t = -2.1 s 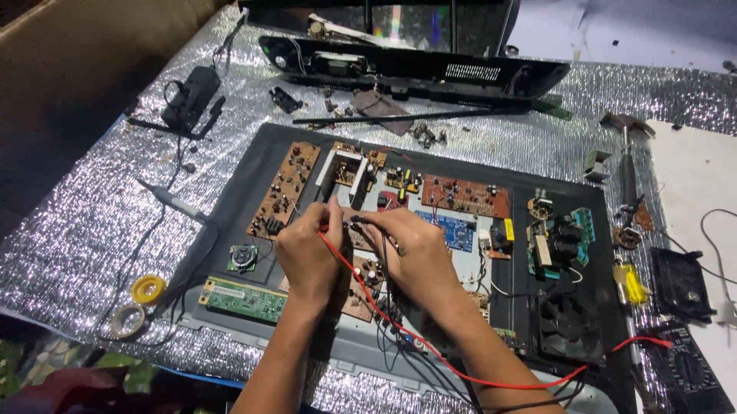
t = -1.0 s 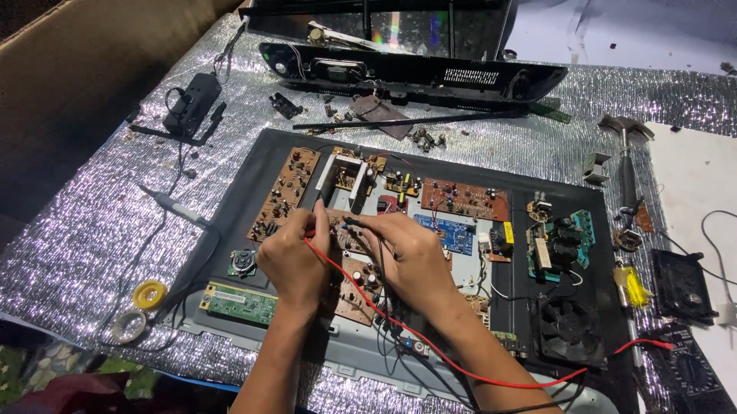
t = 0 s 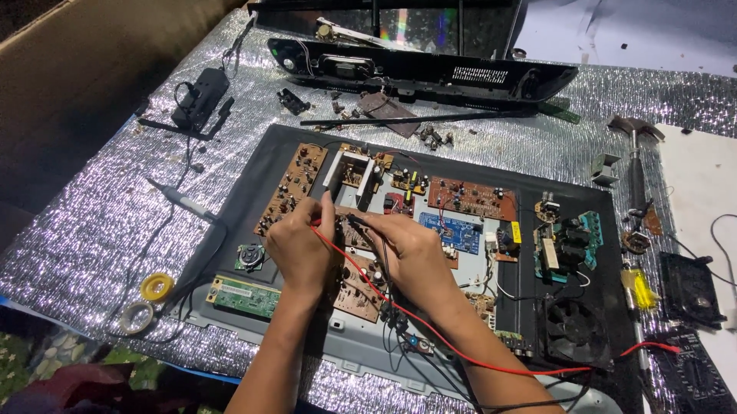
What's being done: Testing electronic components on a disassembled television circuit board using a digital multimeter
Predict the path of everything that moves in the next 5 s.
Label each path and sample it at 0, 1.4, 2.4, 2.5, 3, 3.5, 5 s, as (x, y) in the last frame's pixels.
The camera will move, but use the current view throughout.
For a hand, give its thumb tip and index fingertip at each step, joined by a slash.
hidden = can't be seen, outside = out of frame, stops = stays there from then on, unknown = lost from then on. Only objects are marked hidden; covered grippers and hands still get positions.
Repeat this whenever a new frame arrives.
red test probe with lead: (316, 227) (305, 240) (316, 231) (317, 231) (319, 225) (318, 219) (316, 214)
black test probe with lead: (364, 224) (359, 230) (350, 227) (351, 226) (344, 218) (349, 205) (343, 198)
left hand: (328, 196)/(323, 218) (315, 209)/(312, 235) (326, 206)/(320, 228) (327, 205)/(319, 228) (325, 203)/(318, 227) (327, 202)/(320, 223) (319, 193)/(319, 215)
right hand: (369, 231)/(361, 221) (366, 234)/(359, 227) (363, 226)/(356, 221) (363, 222)/(357, 218) (350, 216)/(345, 212) (346, 204)/(347, 207) (335, 196)/(340, 198)

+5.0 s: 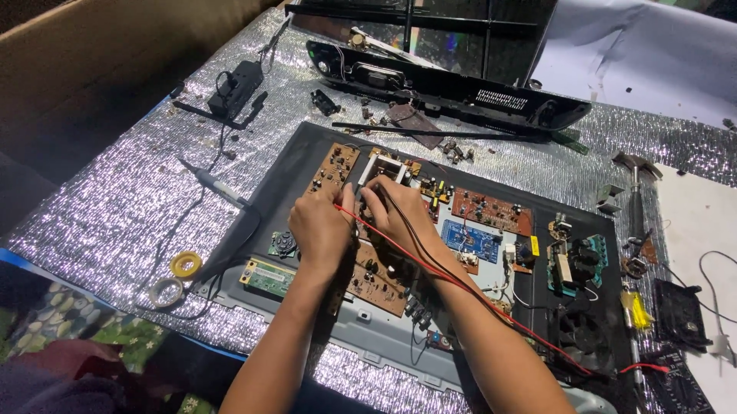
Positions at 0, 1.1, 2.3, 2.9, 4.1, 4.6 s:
red test probe with lead: (339, 207) (346, 209) (355, 208) (405, 175) (440, 371) outside
black test probe with lead: (371, 193) (380, 195) (414, 190) (461, 172) (487, 336) (501, 391)
left hand: (344, 187)/(341, 209) (356, 191)/(349, 211) (368, 185)/(362, 210) (416, 150)/(410, 177) (471, 352)/(472, 323) (463, 395)/(473, 369)
right hand: (364, 190)/(367, 193) (372, 196)/(374, 199) (413, 183)/(412, 187) (468, 159)/(469, 162) (503, 346)/(498, 336) outside/(500, 386)

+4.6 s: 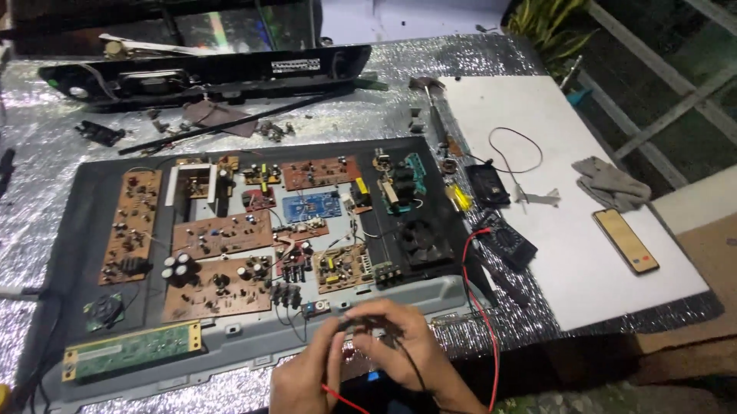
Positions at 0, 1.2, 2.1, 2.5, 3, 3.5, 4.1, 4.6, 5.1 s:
black digital multimeter: (507, 241) (458, 214) outside (17, 156) (71, 159) (48, 185) stops
red test probe with lead: (326, 388) (273, 377) outside outside outside outside (1, 332) (1, 327) (29, 314)
black test probe with lead: (359, 321) (250, 384) outside outside outside outside outside (81, 259) (82, 278)
left hand: (338, 342)/(336, 316) (237, 382)/(245, 366) outside outside outside outside outside outside outside/(5, 315)
right hand: (358, 344)/(350, 319) (453, 237)/(465, 201) outside (32, 177)/(9, 131) (74, 173)/(69, 136) outside outside (65, 259)/(86, 252) (63, 279)/(82, 269)

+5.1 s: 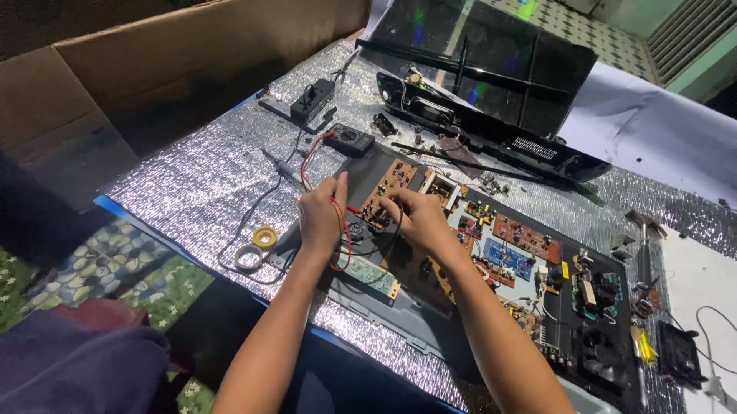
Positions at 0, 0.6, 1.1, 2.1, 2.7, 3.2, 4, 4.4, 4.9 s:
left hand: (346, 176)/(339, 203) (350, 179)/(342, 208) (359, 188)/(347, 210) (349, 186)/(344, 212) (353, 188)/(348, 212) (352, 188)/(351, 210) stops

